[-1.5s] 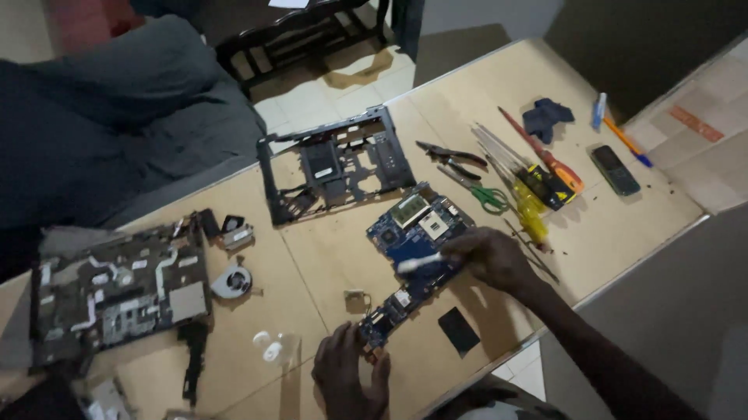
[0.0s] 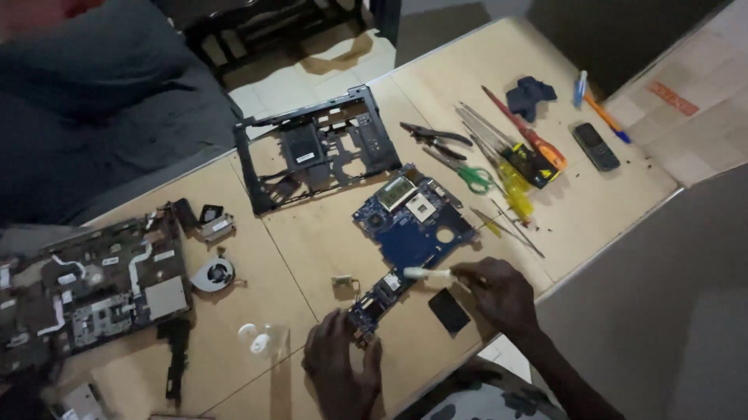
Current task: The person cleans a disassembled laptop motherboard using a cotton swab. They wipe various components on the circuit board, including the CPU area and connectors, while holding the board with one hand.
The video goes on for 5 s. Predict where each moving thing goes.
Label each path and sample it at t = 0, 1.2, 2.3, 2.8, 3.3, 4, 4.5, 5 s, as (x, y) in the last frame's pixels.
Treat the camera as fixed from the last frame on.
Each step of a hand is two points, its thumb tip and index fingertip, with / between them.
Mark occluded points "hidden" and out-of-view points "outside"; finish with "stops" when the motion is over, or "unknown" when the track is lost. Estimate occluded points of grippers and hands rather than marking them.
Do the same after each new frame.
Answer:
white toothbrush: (444, 274) (421, 307) (426, 324) (405, 318) (386, 306) (409, 338) (390, 330) (378, 323)
right hand: (458, 285)/(449, 275) (443, 336)/(431, 315) (434, 341)/(430, 330) (415, 345)/(410, 328) (397, 324)/(392, 311) (422, 360)/(416, 354) (412, 352)/(402, 345) (395, 315)/(381, 316)

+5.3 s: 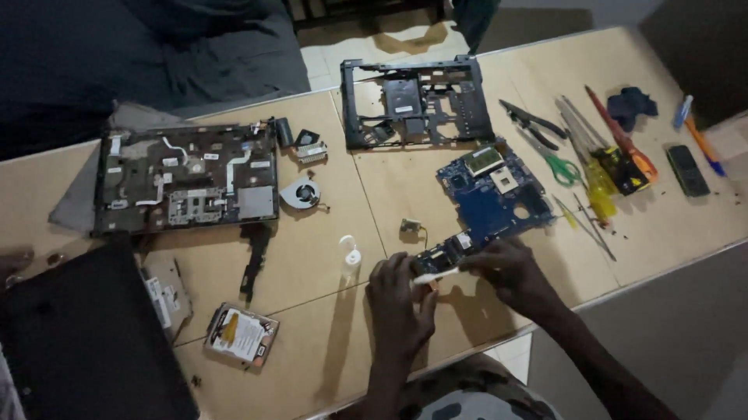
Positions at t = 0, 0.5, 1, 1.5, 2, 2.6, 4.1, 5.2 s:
white toothbrush: (450, 272) (468, 286) (452, 286) (442, 284) (487, 281) (460, 260) (497, 264) (475, 279)
right hand: (478, 263)/(462, 264) (492, 277)/(477, 274) (467, 306)/(460, 287) (452, 308)/(447, 290) (504, 304)/(495, 296) (480, 271)/(473, 262) (518, 285)/(501, 266) (491, 302)/(480, 299)

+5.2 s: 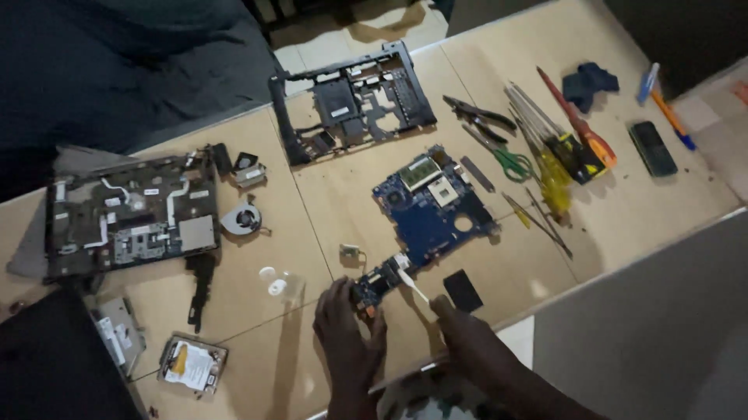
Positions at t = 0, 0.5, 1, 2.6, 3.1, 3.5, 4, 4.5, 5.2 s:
white toothbrush: (423, 297) (418, 292) (469, 279) (321, 292) (463, 241) (536, 235) (490, 187) (464, 190) (458, 198)
small clear bottle with white flip cap: (286, 288) (286, 288) (286, 288) (273, 318) (273, 313) (272, 309) stops
left hand: (379, 313)/(352, 283) (384, 313)/(358, 283) (342, 322)/(290, 317) (295, 316)/(266, 303) unknown
right hand: (437, 321)/(429, 318) (435, 329)/(425, 300) (492, 304)/(473, 292) (357, 306)/(333, 292) (476, 255)/(467, 246) (541, 245)/(532, 236) (506, 204)/(498, 188) (475, 218)/(462, 192) (468, 218)/(463, 204)

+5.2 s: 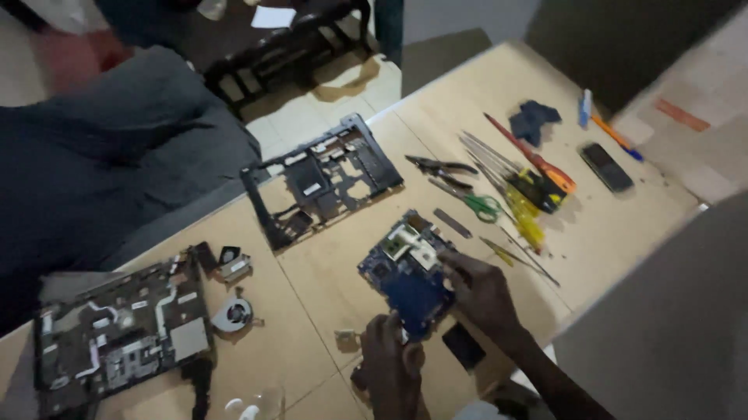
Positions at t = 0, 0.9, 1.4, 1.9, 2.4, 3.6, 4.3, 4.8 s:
white toothbrush: (430, 251) (448, 201) (409, 224) (403, 224) (441, 199) (443, 194) (407, 220) (398, 230)
left hand: (412, 341)/(398, 310) (420, 340)/(404, 312) (460, 306)/(429, 270) (457, 304)/(429, 268) (455, 308)/(428, 271) (456, 307)/(429, 270) (457, 303)/(427, 268) (455, 309)/(429, 270)
right hand: (443, 270)/(436, 255) (475, 203)/(456, 194) (415, 215)/(411, 213) (412, 213)/(405, 210) (451, 192)/(446, 188) (449, 187)/(448, 183) (416, 209)/(412, 207) (402, 225)/(395, 222)

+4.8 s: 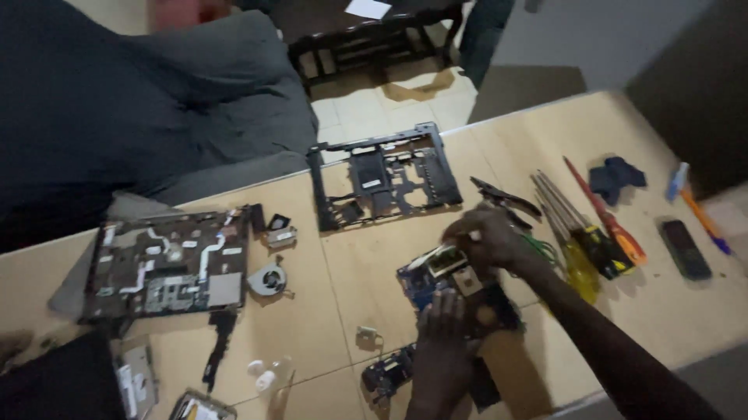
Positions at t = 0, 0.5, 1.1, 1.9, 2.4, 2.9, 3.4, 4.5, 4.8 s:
white toothbrush: (442, 249) (426, 253) (430, 256) (413, 247) (417, 260) (477, 262) (468, 259) (511, 314) (498, 291)
left hand: (477, 343)/(461, 297) (468, 344)/(459, 304) (474, 340)/(460, 302) (471, 335)/(455, 296) (467, 343)/(458, 315) (477, 339)/(462, 301) (473, 340)/(458, 307) stops
right hand: (448, 245)/(442, 240) (434, 256)/(429, 254) (439, 234)/(433, 239) (400, 234)/(402, 238) (423, 254)/(419, 252) (489, 258)/(485, 253) (497, 249)/(485, 244) (513, 333)/(514, 319) (508, 318)/(506, 303)

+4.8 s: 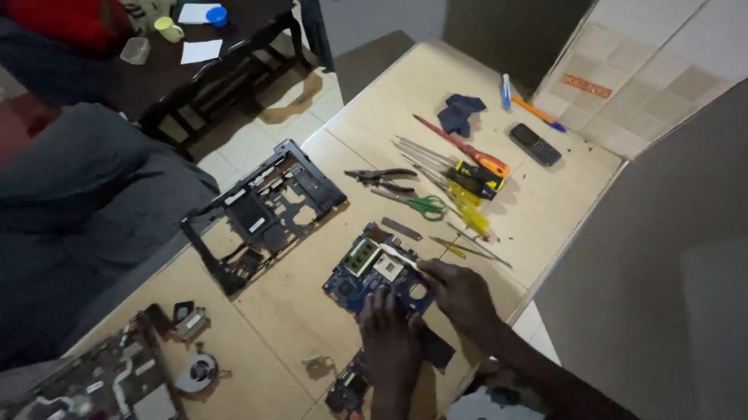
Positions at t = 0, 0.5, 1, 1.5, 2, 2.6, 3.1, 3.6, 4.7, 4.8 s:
white toothbrush: (411, 264) (406, 262) (405, 244) (426, 256) (425, 265) (438, 285) (421, 293) (404, 290) (410, 344) (411, 327)
blue laptop motherboard: (376, 293) (377, 295) (378, 290) (381, 288) (379, 291) (383, 294) (376, 301) (375, 308) stops
left hand: (419, 319)/(394, 293) (416, 317)/(394, 291) (417, 315)/(397, 288) (418, 314)/(396, 292) (416, 314)/(393, 292) (419, 314)/(394, 291) (412, 321)/(388, 301) (393, 344)/(366, 321) (386, 355)/(360, 334) (381, 355)/(357, 334)
right hand: (429, 282)/(423, 269) (416, 280)/(418, 273) (412, 265)/(415, 248) (440, 269)/(433, 260) (439, 271)/(433, 267) (457, 294)/(448, 290) (436, 309)/(430, 302) (421, 300)/(416, 295) (425, 350)/(425, 350) (424, 334)/(423, 329)

